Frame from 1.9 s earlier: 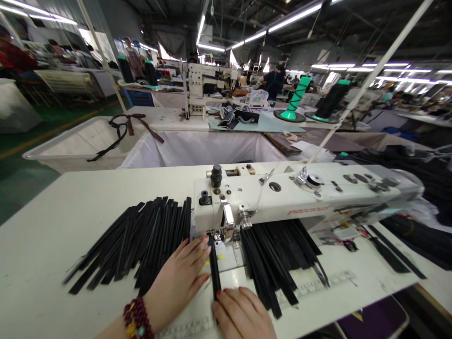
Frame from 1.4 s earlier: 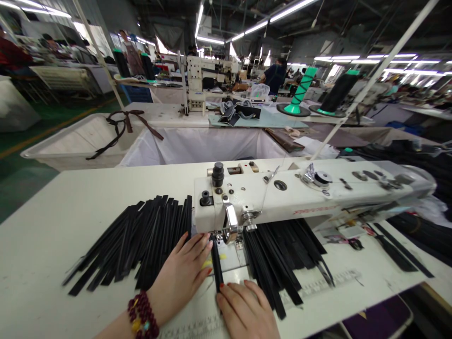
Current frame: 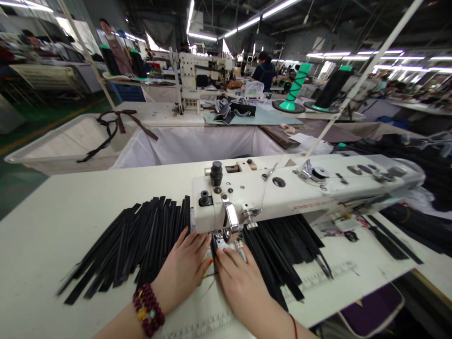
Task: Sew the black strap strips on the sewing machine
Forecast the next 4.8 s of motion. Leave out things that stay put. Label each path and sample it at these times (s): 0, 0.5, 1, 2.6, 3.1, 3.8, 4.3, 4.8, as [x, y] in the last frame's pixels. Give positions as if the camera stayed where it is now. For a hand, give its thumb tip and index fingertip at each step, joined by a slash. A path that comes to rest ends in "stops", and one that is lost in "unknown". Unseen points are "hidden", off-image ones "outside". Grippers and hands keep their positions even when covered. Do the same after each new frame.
black strap strip: [214, 245] hidden hidden [187, 216] [187, 216] [187, 216] [187, 216] hidden
black strap strip: hidden hidden [285, 274] [222, 285] [220, 274] [220, 271] [216, 254] [215, 247]
left hand: [208, 256]/[210, 246] [209, 256]/[209, 248] [202, 247]/[206, 248] [203, 272]/[212, 256] [205, 268]/[214, 251] [210, 272]/[216, 252] [208, 259]/[211, 246] [207, 256]/[208, 251]
right hand: [223, 269]/[213, 260] [226, 268]/[217, 258] [294, 298]/[293, 272] unknown

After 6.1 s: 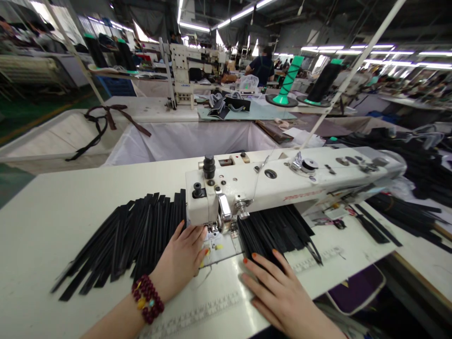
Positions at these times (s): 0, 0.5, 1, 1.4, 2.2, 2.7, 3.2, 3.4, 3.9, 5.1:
black strap strip: hidden hidden hidden [221, 280] [215, 267] [213, 265] [216, 273] [216, 267] [212, 247] [210, 231]
right hand: [249, 298]/[241, 283] [251, 251]/[240, 241] [247, 295]/[234, 285] [234, 329]/[223, 320] [222, 293]/[213, 280] [220, 289]/[212, 278] [227, 338]/[224, 306] [223, 324]/[222, 295] [215, 281]/[214, 269] [256, 266]/[252, 255]

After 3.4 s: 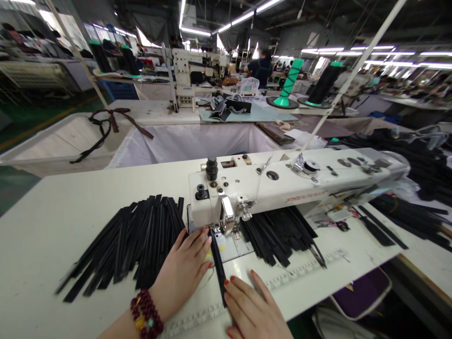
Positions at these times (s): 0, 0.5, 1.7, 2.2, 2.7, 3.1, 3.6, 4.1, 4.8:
black strap strip: [219, 267] [215, 248] [212, 232] [190, 220] stops
black strap strip: hidden hidden hidden [284, 278] [219, 275] [218, 271] [220, 271] [218, 264] [213, 247]
left hand: [211, 259]/[212, 242] [207, 250]/[208, 241] [200, 222]/[213, 218] [174, 242]/[189, 228] [208, 265]/[212, 248] [209, 259]/[212, 245] [211, 261]/[214, 245] [210, 257]/[211, 243] [207, 250]/[206, 247]
right hand: [226, 326]/[225, 297] [218, 282]/[217, 271] [258, 268]/[254, 256] [294, 304]/[286, 292] [228, 319]/[225, 322] [226, 313]/[223, 311] [231, 324]/[227, 308] [230, 325]/[224, 301] [216, 272]/[214, 261]

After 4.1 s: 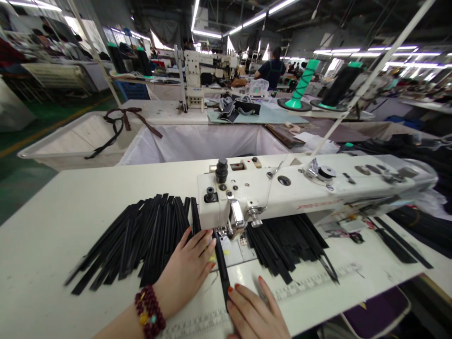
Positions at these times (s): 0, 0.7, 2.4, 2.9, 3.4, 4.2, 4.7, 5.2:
black strap strip: [222, 268] [218, 250] [192, 230] hidden hidden hidden hidden hidden
black strap strip: hidden hidden [216, 281] [224, 282] [222, 270] [222, 267] [219, 249] [218, 238]
left hand: [214, 260]/[216, 245] [212, 252]/[210, 249] [224, 289]/[219, 286] [209, 251]/[214, 240] [214, 263]/[216, 247] [215, 270]/[218, 249] [214, 256]/[213, 247] [213, 254]/[213, 245]
right hand: [234, 335]/[227, 308] [220, 276]/[219, 265] unknown

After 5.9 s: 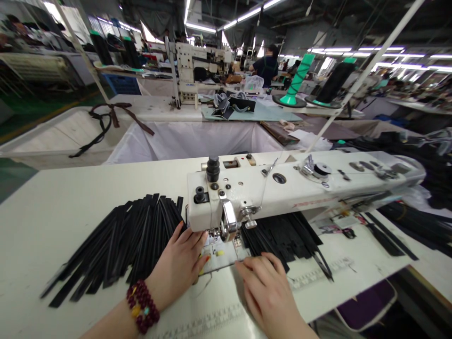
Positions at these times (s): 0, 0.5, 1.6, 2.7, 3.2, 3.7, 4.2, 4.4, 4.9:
black strap strip: hidden hidden [215, 284] [217, 272] [215, 260] [212, 246] hidden hidden hidden
left hand: [206, 253]/[205, 246] [203, 251]/[205, 247] [203, 270]/[211, 258] [210, 273]/[212, 254] [207, 255]/[208, 244] [205, 251]/[206, 245] [205, 249]/[209, 240] [205, 249]/[206, 243] unknown
right hand: [252, 275]/[236, 265] [278, 261]/[278, 248] [231, 326]/[218, 312] [219, 328]/[217, 305] [216, 303]/[216, 288] [214, 269]/[211, 258] [216, 245]/[209, 237] [218, 263]/[214, 258] [227, 286]/[219, 278]

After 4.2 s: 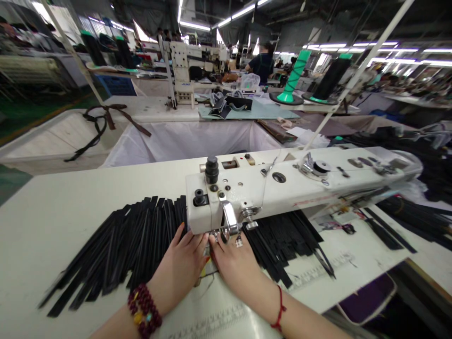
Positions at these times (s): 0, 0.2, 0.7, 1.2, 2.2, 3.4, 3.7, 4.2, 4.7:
black strap strip: hidden hidden hidden [166, 198] [178, 213] stops
black strap strip: hidden hidden hidden hidden [218, 280] [217, 263] [214, 252] [213, 242] hidden
right hand: [217, 246]/[210, 238] [220, 264]/[215, 259] [229, 288]/[221, 279] [233, 290]/[223, 282] [227, 304]/[215, 291] [218, 322]/[219, 296] [213, 302]/[214, 280] [209, 272]/[209, 254] [207, 267]/[207, 249]

